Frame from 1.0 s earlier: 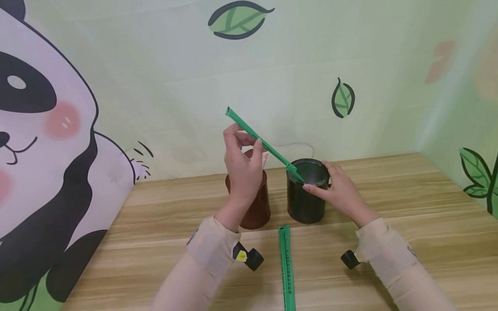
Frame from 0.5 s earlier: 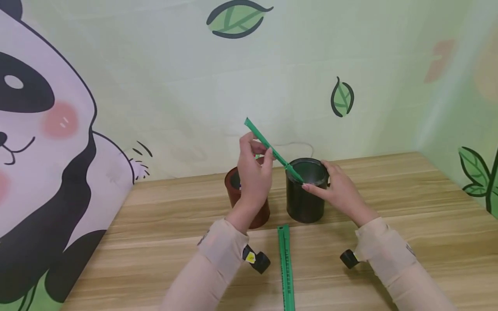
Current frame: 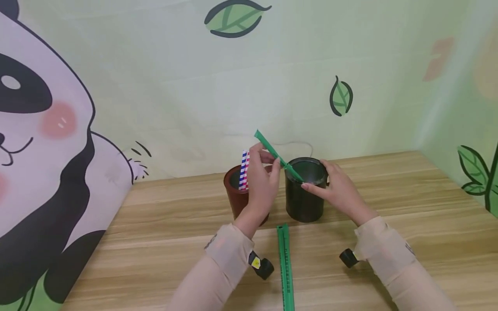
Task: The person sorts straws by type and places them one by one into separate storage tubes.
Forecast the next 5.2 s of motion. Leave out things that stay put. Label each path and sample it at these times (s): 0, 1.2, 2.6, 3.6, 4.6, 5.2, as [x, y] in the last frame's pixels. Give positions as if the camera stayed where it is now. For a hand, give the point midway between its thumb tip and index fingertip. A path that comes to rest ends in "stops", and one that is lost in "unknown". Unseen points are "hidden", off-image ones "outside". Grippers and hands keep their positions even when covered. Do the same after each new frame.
green wrapped straw: [280, 159] [293, 172] hidden hidden hidden hidden
left hand: [271, 152] [276, 164] [271, 220] [275, 241] [273, 241] [272, 235]

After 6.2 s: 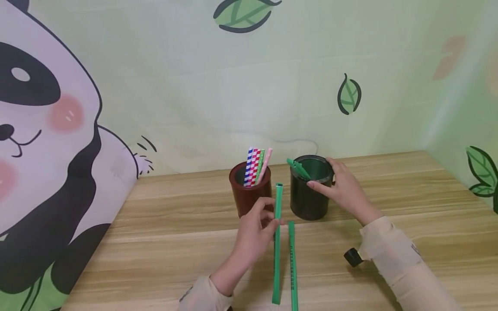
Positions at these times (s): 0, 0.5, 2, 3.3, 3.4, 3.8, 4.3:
green wrapped straw: [278, 244] [279, 235] [259, 129] [292, 168] [294, 170] stops
left hand: [274, 207] [274, 196] [253, 119] [283, 166] [283, 166] [280, 163] [277, 176]

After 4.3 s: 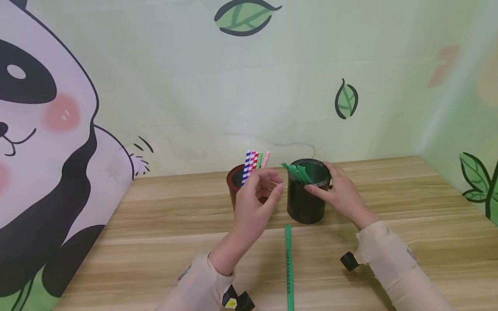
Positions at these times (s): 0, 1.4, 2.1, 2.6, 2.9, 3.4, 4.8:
green wrapped straw: [289, 269] [289, 269] [289, 269] [290, 271] [288, 271] [286, 269] [280, 247]
left hand: [276, 178] [282, 230] [284, 241] [283, 246] [282, 247] [280, 245] [275, 213]

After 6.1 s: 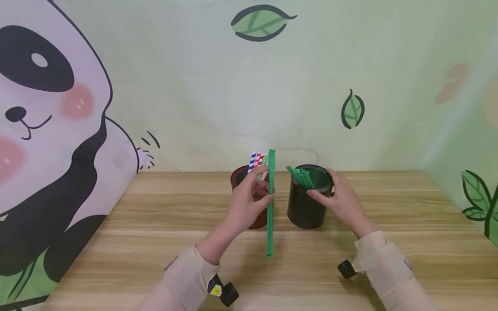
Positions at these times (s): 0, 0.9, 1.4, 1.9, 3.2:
green wrapped straw: [271, 203] [266, 147] [271, 142] [285, 152] [301, 175]
left hand: [268, 180] [259, 133] [254, 124] [274, 137] [288, 166]

